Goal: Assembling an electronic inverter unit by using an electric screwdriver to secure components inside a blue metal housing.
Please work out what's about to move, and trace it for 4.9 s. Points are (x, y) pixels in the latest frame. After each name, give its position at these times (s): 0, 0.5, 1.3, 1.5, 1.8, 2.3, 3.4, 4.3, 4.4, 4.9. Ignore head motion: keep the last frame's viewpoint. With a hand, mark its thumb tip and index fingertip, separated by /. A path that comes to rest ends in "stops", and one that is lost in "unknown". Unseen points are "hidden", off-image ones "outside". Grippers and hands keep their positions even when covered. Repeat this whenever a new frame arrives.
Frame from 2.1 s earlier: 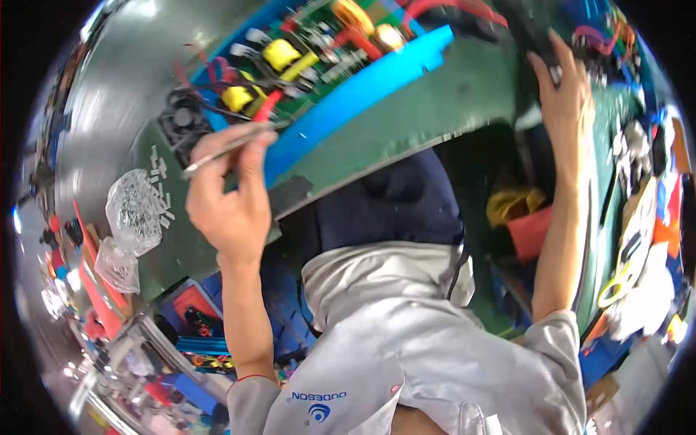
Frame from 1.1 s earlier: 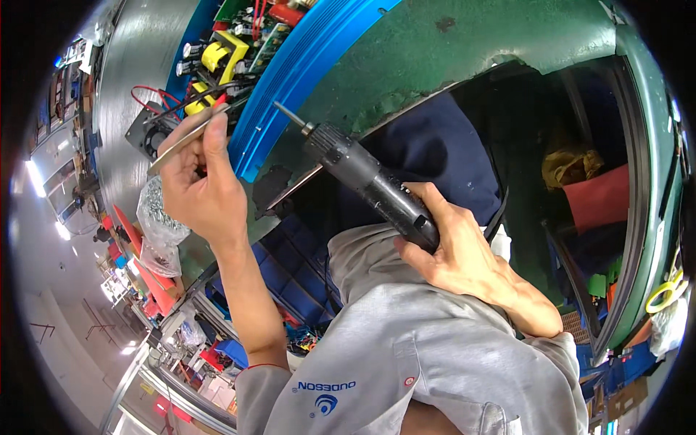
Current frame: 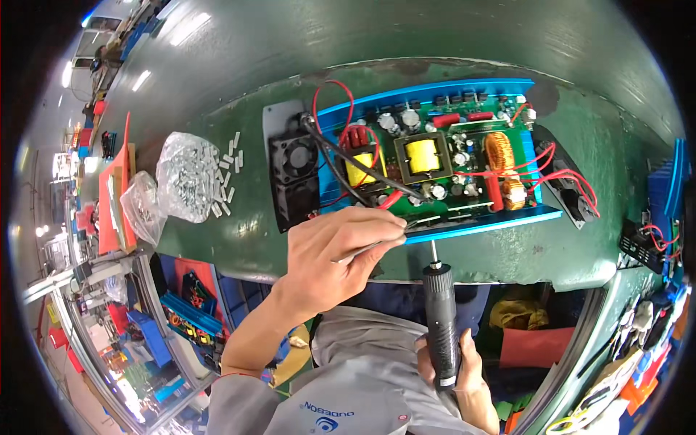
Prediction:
black electric screwdriver: (440, 321) (443, 320) (448, 319) (458, 320) (446, 317) (425, 299) (413, 301) (406, 299) (412, 301) (415, 300)
metal tweezers: (372, 247) (378, 258) (304, 217) (284, 273) (304, 253) hidden hidden hidden hidden hidden
left hand: (389, 235)/(390, 228) (398, 256)/(394, 237) (398, 247)/(411, 221) (331, 230)/(319, 215) (409, 256)/(419, 229) (410, 226)/(418, 201) stops
right hand: (473, 330)/(411, 343) (432, 371)/(418, 343) (477, 330)/(416, 330) (478, 345)/(439, 329) (426, 353)/(438, 326) (418, 344)/(433, 308) (446, 332)/(417, 309) (403, 350)/(417, 322) (408, 348)/(423, 315) (422, 342)/(421, 314)

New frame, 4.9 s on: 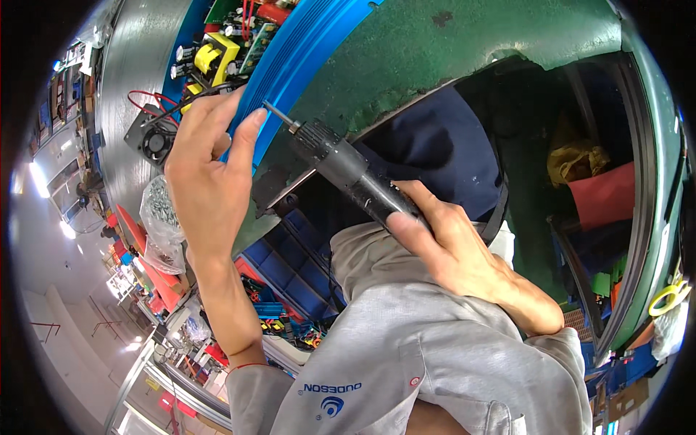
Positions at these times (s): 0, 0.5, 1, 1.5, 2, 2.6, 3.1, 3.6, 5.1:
black electric screwdriver: (357, 181) (355, 184) (365, 191) (447, 182) (477, 148) (383, 182) (375, 186) (376, 206) (411, 202)
small metal clamp strip: hidden hidden hidden hidden hidden (157, 170) (237, 119) hidden hidden
left hand: (255, 115)/(246, 91) (254, 117)/(243, 95) (251, 116)/(241, 92) (187, 172)/(183, 166) (185, 192)/(179, 190) (160, 182)/(160, 177) (223, 134)/(211, 129) (232, 137)/(218, 133) (237, 127)/(235, 117)
right hand: (390, 228)/(387, 194) (412, 199)/(382, 202) (407, 185)/(370, 216) (481, 200)/(452, 197) (508, 171)/(470, 155) (422, 207)/(408, 188) (409, 214)/(401, 191) (410, 206)/(383, 223) (436, 188)/(382, 245)

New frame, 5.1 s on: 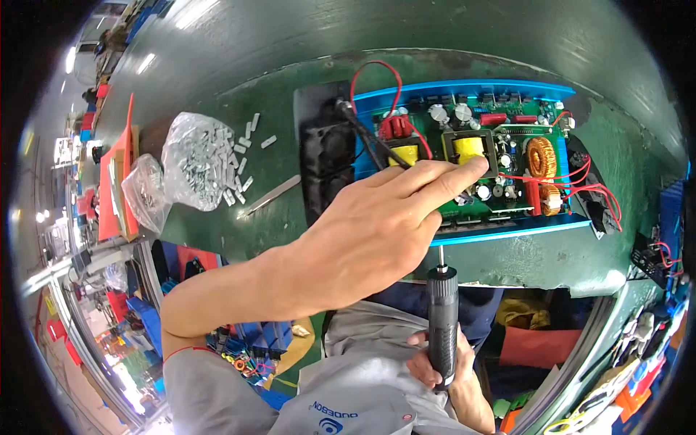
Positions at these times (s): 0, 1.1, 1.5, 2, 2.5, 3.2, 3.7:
black electric screwdriver: (443, 321) (479, 313) (468, 319) (415, 303) (408, 300) (407, 311) (408, 313)
black dual-fan end panel: (325, 150) (378, 100) (350, 119) stops
small metal clamp strip: hidden hidden hidden (301, 157) (400, 222) hidden hidden
left hand: (429, 224)/(429, 210) (378, 153)/(345, 105) (281, 157)/(273, 135) (285, 166)/(289, 153) (384, 217)/(390, 212) (378, 227)/(374, 221) (378, 224)/(382, 216)
right hand: (463, 320)/(403, 339) (486, 346)/(464, 305) (470, 351)/(453, 313) (434, 339)/(429, 312) (436, 333)/(418, 306) (445, 327)/(393, 316) (442, 330)/(392, 319)

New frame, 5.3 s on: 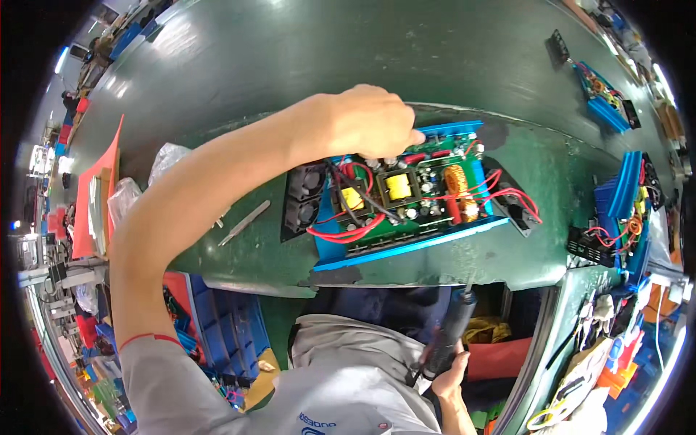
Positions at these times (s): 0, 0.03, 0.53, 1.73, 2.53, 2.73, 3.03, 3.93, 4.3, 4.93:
black electric screwdriver: (450, 331) (460, 329) (542, 248) hidden hidden (550, 222) (550, 222) (550, 222) (554, 230) (435, 311)
metal tweezers: (246, 222) (246, 222) (246, 222) (246, 222) (225, 234) (215, 236) (221, 245) (373, 268) (373, 251) (397, 214)
open blue inverter with circuit board: (405, 194) (404, 193) (431, 196) (413, 186) stops
black dual-fan end panel: (303, 198) (303, 198) (397, 275) (526, 192) (517, 161) stops
small metal clamp strip: hidden hidden hidden hidden hidden hidden hidden (442, 268) (419, 243) (416, 207)
left hand: (421, 134)/(374, 137) (421, 136)/(371, 140) (399, 149)/(377, 171) (395, 261)/(400, 263) (242, 237)/(233, 230) (237, 237)/(232, 230) (213, 238)/(221, 233) (379, 264)/(379, 242) (371, 243)/(367, 235) (403, 206)/(398, 194)
right hand: (464, 354)/(429, 334) (474, 352)/(441, 328) (530, 275)/(543, 257) (521, 225)/(532, 187) (466, 235)/(455, 222) (315, 196)/(296, 188) (237, 173)/(237, 171) (450, 265)/(459, 240) (543, 264)/(561, 254) (423, 358)/(434, 337)

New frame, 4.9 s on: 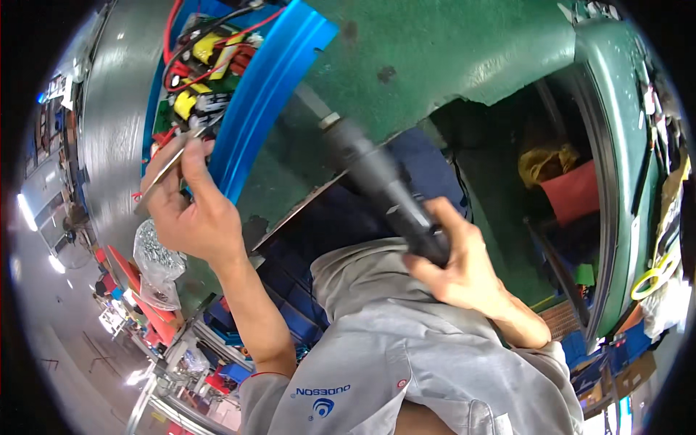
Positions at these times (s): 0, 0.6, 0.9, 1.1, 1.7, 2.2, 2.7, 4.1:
black electric screwdriver: (385, 187) (344, 187) (380, 218) (399, 228) (420, 232) (421, 230) (426, 225) outside
metal tweezers: (169, 166) (164, 160) (193, 181) (237, 197) (252, 218) (284, 209) (316, 202) (233, 239)
small metal clamp strip: (214, 120) (238, 126) (253, 130) (264, 133) hidden hidden hidden hidden
left hand: (190, 142)/(176, 139) (192, 129)/(178, 126) (215, 154)/(202, 153) (250, 170)/(227, 167) (260, 182)/(228, 174) (235, 207)/(208, 185) (280, 186)/(265, 144) (222, 246)/(211, 240)
right hand: (411, 257)/(415, 221) (384, 232)/(373, 212) (425, 201)/(377, 248) (436, 237)/(406, 252) (442, 251)/(405, 255) (422, 266)/(409, 260) (442, 220)/(398, 247) unknown

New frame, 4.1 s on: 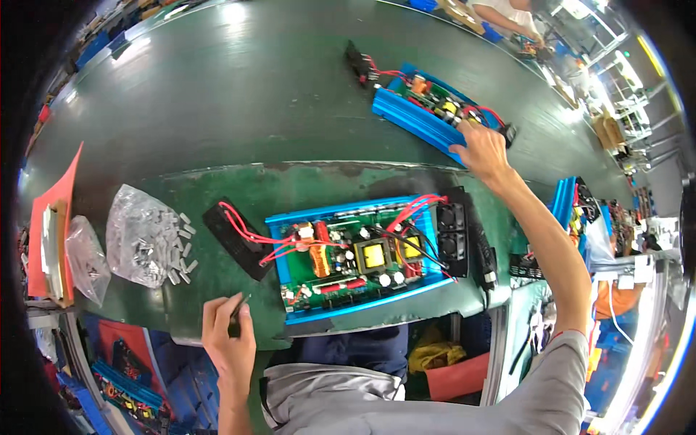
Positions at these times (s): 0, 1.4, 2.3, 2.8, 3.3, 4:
black electric screwdriver: (483, 250) (473, 270) (357, 343) (355, 345) (361, 363) (378, 368)
metal tweezers: (238, 309) (222, 297) stops
open blue inverter with circuit board: (433, 111) (490, 187) stops
left hand: (239, 310)/(236, 299) (176, 240)/(173, 234) (355, 275)/(360, 269) (350, 273)/(358, 267) (348, 288)/(355, 283) (352, 319)/(361, 299)
right hand: (449, 149)/(458, 132) (468, 297)/(490, 281) (364, 381)/(376, 353) (358, 384)/(367, 356) (395, 363)/(347, 375) (407, 373)/(358, 391)

